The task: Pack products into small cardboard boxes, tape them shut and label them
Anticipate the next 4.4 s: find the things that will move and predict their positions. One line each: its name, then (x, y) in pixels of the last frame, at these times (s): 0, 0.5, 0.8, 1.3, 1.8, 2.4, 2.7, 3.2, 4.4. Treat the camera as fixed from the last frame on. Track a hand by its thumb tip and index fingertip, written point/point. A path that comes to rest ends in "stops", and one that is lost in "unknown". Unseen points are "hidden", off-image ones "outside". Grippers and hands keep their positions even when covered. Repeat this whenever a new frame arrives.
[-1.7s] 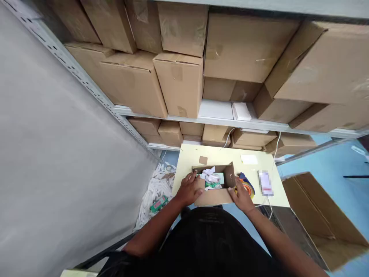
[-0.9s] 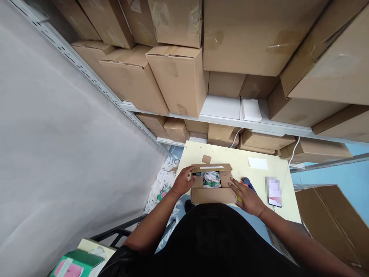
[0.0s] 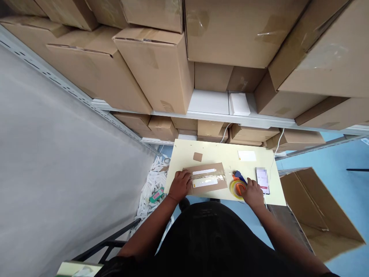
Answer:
small cardboard box: (205, 178) (206, 179) (202, 184) (196, 187) (193, 187) (195, 185) (200, 184) (206, 184) (206, 182)
blue and orange tape dispenser with yellow roll: (238, 185) (241, 183) (228, 173) (200, 176) (204, 178) (201, 179) (203, 179) (254, 181) (242, 190)
left hand: (191, 179)/(193, 176) (194, 183)/(199, 180) (195, 175)/(196, 180) (184, 179)/(187, 183) (170, 183)/(172, 187) (191, 194)/(187, 176) (196, 195)/(189, 176) (199, 195)/(192, 176) (197, 194)/(190, 175)
right hand: (241, 185)/(245, 179) (245, 184)/(248, 180) (231, 181)/(229, 166) (205, 183)/(197, 170) (210, 183)/(201, 172) (209, 182)/(202, 172) (212, 182)/(203, 172) (266, 184)/(254, 172) (247, 189)/(246, 185)

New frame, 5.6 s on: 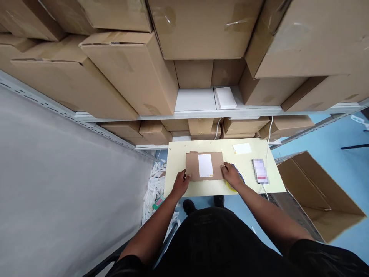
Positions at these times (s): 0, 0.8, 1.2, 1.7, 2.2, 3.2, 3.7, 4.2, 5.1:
small cardboard box: (204, 165) (207, 164) (207, 164) (207, 164) (207, 164) (208, 168) (200, 176) (205, 168) (202, 168)
blue and orange tape dispenser with yellow roll: (235, 181) (252, 176) (258, 181) (231, 202) (258, 203) (229, 202) (227, 182) (231, 213) (234, 208)
left hand: (190, 174)/(189, 171) (244, 163)/(240, 172) (257, 169)/(251, 176) (224, 185)/(218, 191) (251, 173)/(244, 174) (214, 158)/(211, 152) (201, 203)/(205, 179) (217, 190)/(210, 169) (212, 184)/(206, 165)
right hand: (224, 166)/(223, 165) (256, 179)/(256, 168) (260, 186)/(261, 173) (228, 205)/(235, 191) (256, 208)/(259, 197) (232, 205)/(228, 197) (229, 185)/(226, 177) (235, 216)/(230, 202) (237, 209)/(231, 199)

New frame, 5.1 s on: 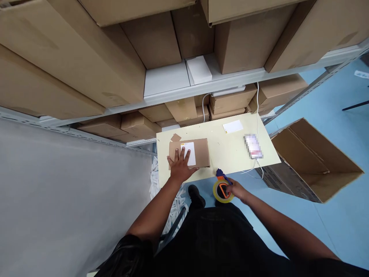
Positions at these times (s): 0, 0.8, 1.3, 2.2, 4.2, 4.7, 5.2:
small cardboard box: (189, 154) (186, 156) (188, 152) (180, 153) (162, 165) (162, 165) (185, 164)
blue and orange tape dispenser with yellow roll: (223, 188) (211, 159) (210, 183) (225, 184) (161, 82) (161, 78) (161, 78)
left hand: (197, 168)/(190, 150) (190, 179)/(192, 158) (204, 167)/(195, 150) (195, 166)/(192, 149) (181, 175)/(179, 159) (151, 181)/(155, 174) (174, 188)/(174, 181)
right hand: (226, 188)/(221, 179) (213, 161)/(211, 156) (215, 184)/(211, 174) (224, 181)/(220, 169) (134, 72)/(145, 72) (193, 174)/(194, 173) (213, 163)/(211, 162)

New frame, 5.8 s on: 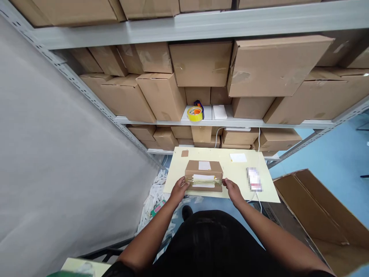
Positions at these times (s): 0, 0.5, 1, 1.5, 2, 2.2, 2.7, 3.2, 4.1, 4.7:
small cardboard box: (204, 175) (200, 167) (198, 165) (201, 164) stops
left hand: (189, 182)/(187, 177) (186, 172)/(184, 164) (176, 164)/(180, 160) (222, 158)/(223, 159) (236, 152)/(238, 153) (237, 151)/(238, 152) (239, 152)/(237, 152) (240, 147)/(238, 149) (239, 142)/(237, 144) (243, 143)/(246, 145)
right hand: (226, 178)/(221, 182) (216, 166)/(215, 165) (216, 173)/(215, 174) (229, 175)/(228, 178) (246, 167)/(243, 169) (248, 166)/(244, 168) (247, 162)/(244, 162) (247, 154)/(246, 150) (244, 153)/(245, 150) (243, 148)/(245, 148)

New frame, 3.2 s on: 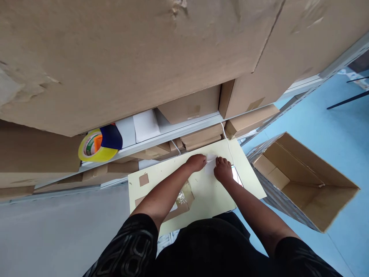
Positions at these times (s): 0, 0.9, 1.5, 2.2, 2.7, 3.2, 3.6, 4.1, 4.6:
white shipping label with yellow corner: (211, 164) (210, 164) (213, 160) (219, 160) (224, 170) (227, 174) (222, 176) (186, 179) (156, 206)
left hand: (206, 162)/(204, 164) (203, 153)/(202, 156) (207, 157)/(213, 157) (212, 166)/(214, 158) (210, 167)/(215, 160) (210, 169)/(215, 161) (212, 163)/(213, 171) (131, 240)/(139, 228) outside
right hand: (218, 167)/(216, 158) (215, 165)/(215, 157) (211, 161)/(213, 158) (221, 157)/(221, 161) (227, 171)/(227, 178) (233, 176)/(234, 185) (239, 188)/(230, 182) (161, 245)/(165, 221) outside

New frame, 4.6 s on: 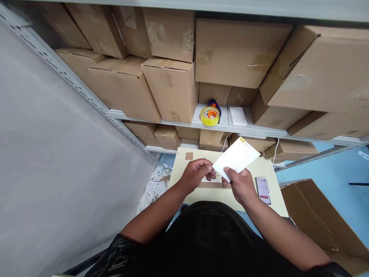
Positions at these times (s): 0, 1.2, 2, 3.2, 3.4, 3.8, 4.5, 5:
small cardboard box: (211, 177) (211, 177) (211, 177) (211, 177) (211, 177) (211, 177) (210, 174) (224, 168)
white shipping label with yellow corner: (236, 158) (217, 186) (192, 185) (203, 170) (210, 178) (213, 174) (213, 173) (231, 169)
left hand: (213, 167)/(212, 170) (212, 186)/(211, 188) (153, 199)/(154, 200) (198, 181)/(198, 183) (199, 182)/(199, 184) (202, 175)/(201, 181) (201, 174)/(198, 173) (211, 167)/(210, 160)
right hand: (225, 167)/(224, 170) (217, 186)/(219, 184) (205, 175)/(205, 181) (207, 174)/(206, 179) (221, 179)/(223, 178) (224, 178)/(227, 187) (228, 174)/(228, 174) (256, 177)/(251, 175)

